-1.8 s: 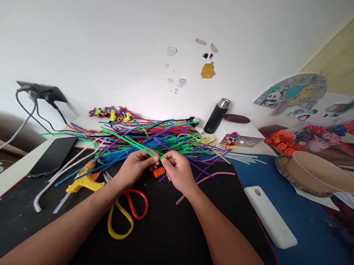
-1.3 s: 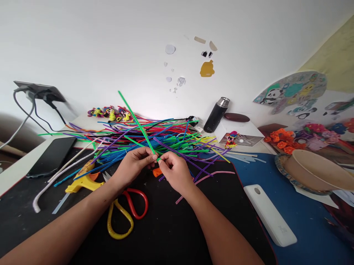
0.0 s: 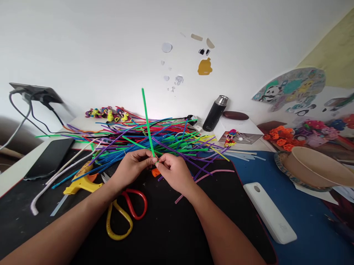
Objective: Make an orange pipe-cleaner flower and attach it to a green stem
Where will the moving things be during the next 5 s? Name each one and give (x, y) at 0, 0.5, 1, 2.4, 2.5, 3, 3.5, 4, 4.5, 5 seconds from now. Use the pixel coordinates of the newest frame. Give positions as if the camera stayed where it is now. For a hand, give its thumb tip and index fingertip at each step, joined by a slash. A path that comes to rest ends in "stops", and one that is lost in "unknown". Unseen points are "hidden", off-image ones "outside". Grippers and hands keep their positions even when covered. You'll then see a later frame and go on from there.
green pipe cleaner with coiled end: (151, 143) (142, 148) (143, 151) (143, 147) (143, 148) (145, 151) (147, 145) (146, 144) (144, 153) (146, 147)
left hand: (161, 161)/(154, 162) (158, 155)/(155, 157) (161, 160)/(158, 161) (158, 154)/(155, 156) (157, 154)/(156, 155) (161, 158)/(159, 160) (161, 159)/(154, 163) (158, 155)/(153, 160) (161, 159)/(158, 160) (159, 158)/(155, 162)
right hand: (156, 163)/(159, 167) (157, 156)/(159, 158) (159, 156)/(162, 160) (159, 157)/(160, 160) (159, 156)/(161, 159) (160, 155)/(162, 159) (158, 162)/(159, 165) (157, 159)/(158, 162) (159, 156)/(161, 159) (158, 161)/(159, 165)

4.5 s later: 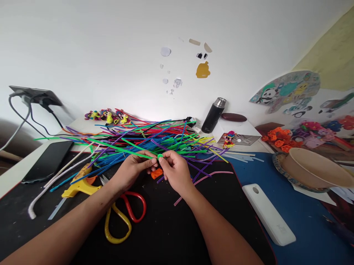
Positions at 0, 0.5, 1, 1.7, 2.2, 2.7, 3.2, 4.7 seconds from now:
green pipe cleaner with coiled end: (144, 155) (145, 149) (145, 149) (144, 153) (145, 150) (145, 147) (144, 149) (144, 151)

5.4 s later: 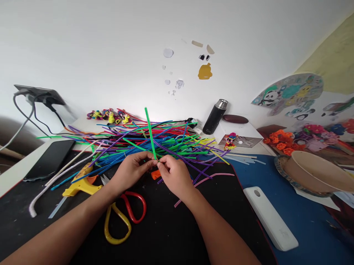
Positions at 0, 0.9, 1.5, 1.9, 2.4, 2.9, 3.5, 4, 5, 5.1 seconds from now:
green pipe cleaner with coiled end: (153, 147) (146, 152) (153, 147) (143, 149) (145, 152) (143, 151) (146, 151) (154, 148) (147, 152) (146, 152)

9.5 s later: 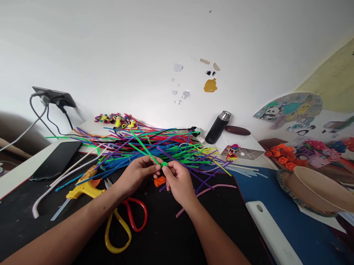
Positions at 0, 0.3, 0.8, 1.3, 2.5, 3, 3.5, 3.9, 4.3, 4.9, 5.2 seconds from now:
left hand: (164, 168)/(162, 165) (164, 168)/(161, 166) (165, 168)/(163, 166) (165, 166)/(162, 164) (165, 168)/(161, 170) (164, 171)/(158, 173) (166, 165)/(161, 170) (167, 170)/(163, 169) (165, 171)/(161, 171) stops

